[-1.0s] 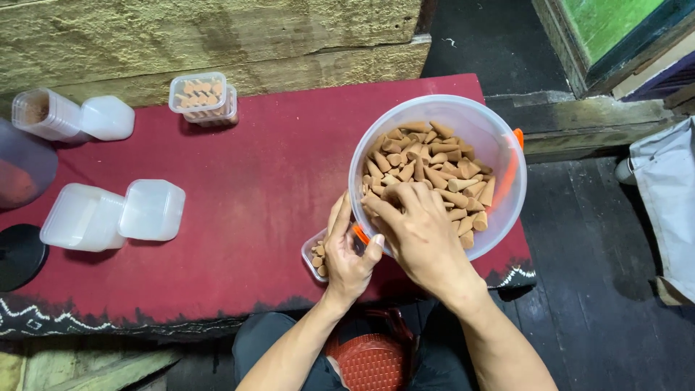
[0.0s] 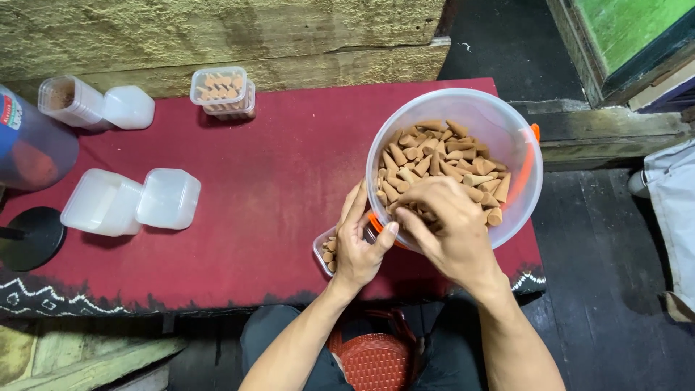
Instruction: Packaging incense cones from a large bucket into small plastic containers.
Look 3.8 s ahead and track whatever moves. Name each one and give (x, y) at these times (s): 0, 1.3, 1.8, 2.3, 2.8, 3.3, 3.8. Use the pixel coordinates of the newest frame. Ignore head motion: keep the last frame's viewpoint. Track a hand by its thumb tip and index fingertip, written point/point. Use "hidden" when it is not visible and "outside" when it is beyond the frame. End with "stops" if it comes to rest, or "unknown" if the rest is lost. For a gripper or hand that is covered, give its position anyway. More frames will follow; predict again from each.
large clear bucket with orange handle: (453, 174) (447, 145) stops
handful of brown incense cones: (418, 214) (347, 245) (338, 253) (339, 251) (339, 246) hidden hidden
left hand: (399, 225)/(369, 176) (344, 249)/(352, 230) (341, 262)/(342, 242) (342, 262)/(343, 244) (341, 249)/(347, 231) (367, 222)/(385, 200) (422, 220)/(415, 184)
right hand: (399, 209)/(398, 203) (361, 252)/(361, 248) (350, 262)/(346, 250) (352, 258)/(349, 249) (350, 253)/(348, 247) (419, 206)/(421, 207) (484, 188)/(477, 190)

